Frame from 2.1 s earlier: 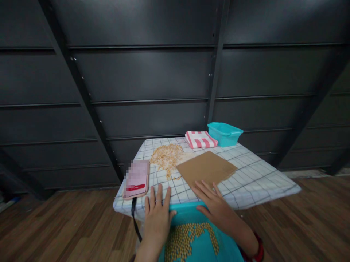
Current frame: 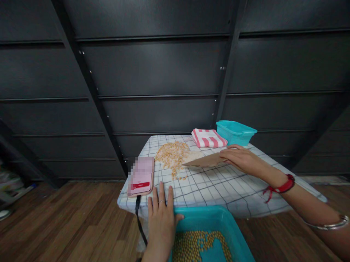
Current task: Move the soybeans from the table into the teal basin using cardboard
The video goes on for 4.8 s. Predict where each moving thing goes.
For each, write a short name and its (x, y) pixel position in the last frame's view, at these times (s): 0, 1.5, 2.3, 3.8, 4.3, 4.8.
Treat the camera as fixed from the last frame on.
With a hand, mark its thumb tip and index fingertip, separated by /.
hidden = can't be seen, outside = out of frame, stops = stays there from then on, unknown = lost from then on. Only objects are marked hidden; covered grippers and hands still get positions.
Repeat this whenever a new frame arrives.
brown cardboard sheet: (210, 159) (201, 159) (196, 162) (204, 167) (207, 172) (207, 174)
small cluster of soybeans: (176, 174) (176, 174) (177, 179) (182, 183) (184, 187) (183, 186)
right hand: (224, 159)/(217, 160) (213, 155)/(210, 159) (208, 159)/(203, 163) (216, 163)/(211, 166) (222, 165)/(216, 170) (224, 169)/(218, 174)

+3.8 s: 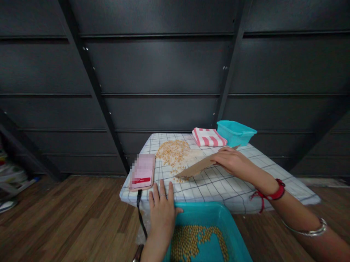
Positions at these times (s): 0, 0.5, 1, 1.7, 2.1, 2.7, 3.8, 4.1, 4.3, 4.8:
brown cardboard sheet: (203, 164) (207, 170) (206, 172) (207, 177) (210, 180) (205, 171) (208, 177) (208, 175) (207, 174) (204, 175)
small cluster of soybeans: (182, 179) (184, 182) (183, 182) (184, 187) (185, 190) (187, 187) stops
left hand: (173, 204)/(170, 182) (174, 204)/(170, 182) (173, 205)/(169, 183) (174, 208)/(169, 184) (173, 208)/(169, 184) (172, 205)/(169, 184) (181, 216)/(174, 189) (179, 203)/(172, 183) (171, 211)/(173, 186) (163, 215)/(171, 190)
right hand: (215, 160)/(210, 163) (221, 163)/(215, 167) (222, 166)/(217, 171) (224, 171)/(218, 175) (228, 171)/(223, 176) (221, 179)/(212, 175) (221, 188)/(209, 181) (218, 185)/(205, 177) (217, 184)/(204, 177) (214, 184)/(203, 179)

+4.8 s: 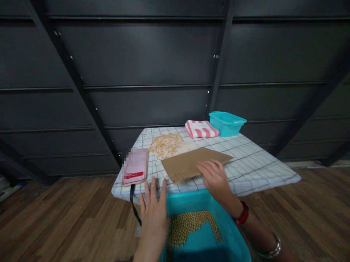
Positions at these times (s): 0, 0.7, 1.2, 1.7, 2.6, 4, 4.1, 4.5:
brown cardboard sheet: (194, 162) (196, 161) (197, 162) (193, 159) (193, 158) (209, 173) (209, 171) (207, 175)
left hand: (155, 206)/(163, 180) (167, 195)/(164, 179) (169, 196)/(162, 177) (165, 196)/(161, 177) stops
right hand: (204, 170)/(194, 167) (208, 169)/(197, 165) (209, 170)/(198, 166) (213, 165)/(200, 161) (210, 163)/(199, 160) (228, 169)/(217, 171) stops

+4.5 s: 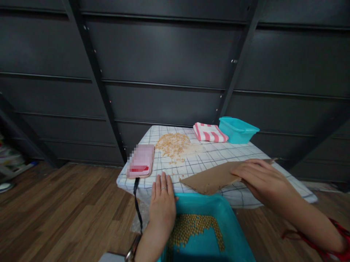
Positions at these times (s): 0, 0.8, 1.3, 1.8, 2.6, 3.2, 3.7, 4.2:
right hand: (243, 173)/(232, 175) (239, 172)/(227, 176) (239, 172)/(230, 173) (250, 177)/(238, 178) (246, 175)/(235, 177) (246, 175)/(235, 178) (246, 173)/(235, 176) (248, 176)/(236, 183)

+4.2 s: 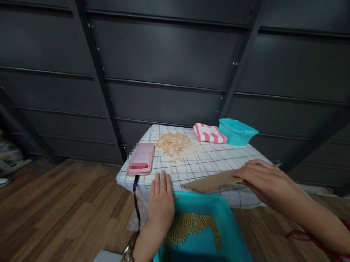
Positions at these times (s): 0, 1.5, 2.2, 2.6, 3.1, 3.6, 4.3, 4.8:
brown cardboard sheet: (221, 180) (217, 172) (213, 172) (212, 163) (205, 148) (202, 159) (201, 160) (201, 162)
right hand: (246, 174)/(234, 181) (236, 173)/(227, 177) (231, 171)/(224, 176) (225, 162)/(218, 166) (213, 148)/(211, 152) (213, 160)/(209, 164) (216, 156)/(210, 161) (214, 159)/(210, 163)

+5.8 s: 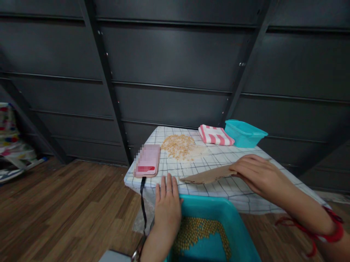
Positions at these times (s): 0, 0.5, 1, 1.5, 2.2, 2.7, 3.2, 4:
brown cardboard sheet: (218, 173) (212, 170) (220, 177) (224, 177) (230, 186) (229, 180) (238, 197) (221, 173)
right hand: (239, 169)/(231, 173) (228, 167)/(222, 171) (245, 173)/(232, 177) (248, 174)/(238, 178) (258, 181)/(246, 186) (257, 178)/(246, 180) (274, 189)/(256, 194) (244, 174)/(234, 177)

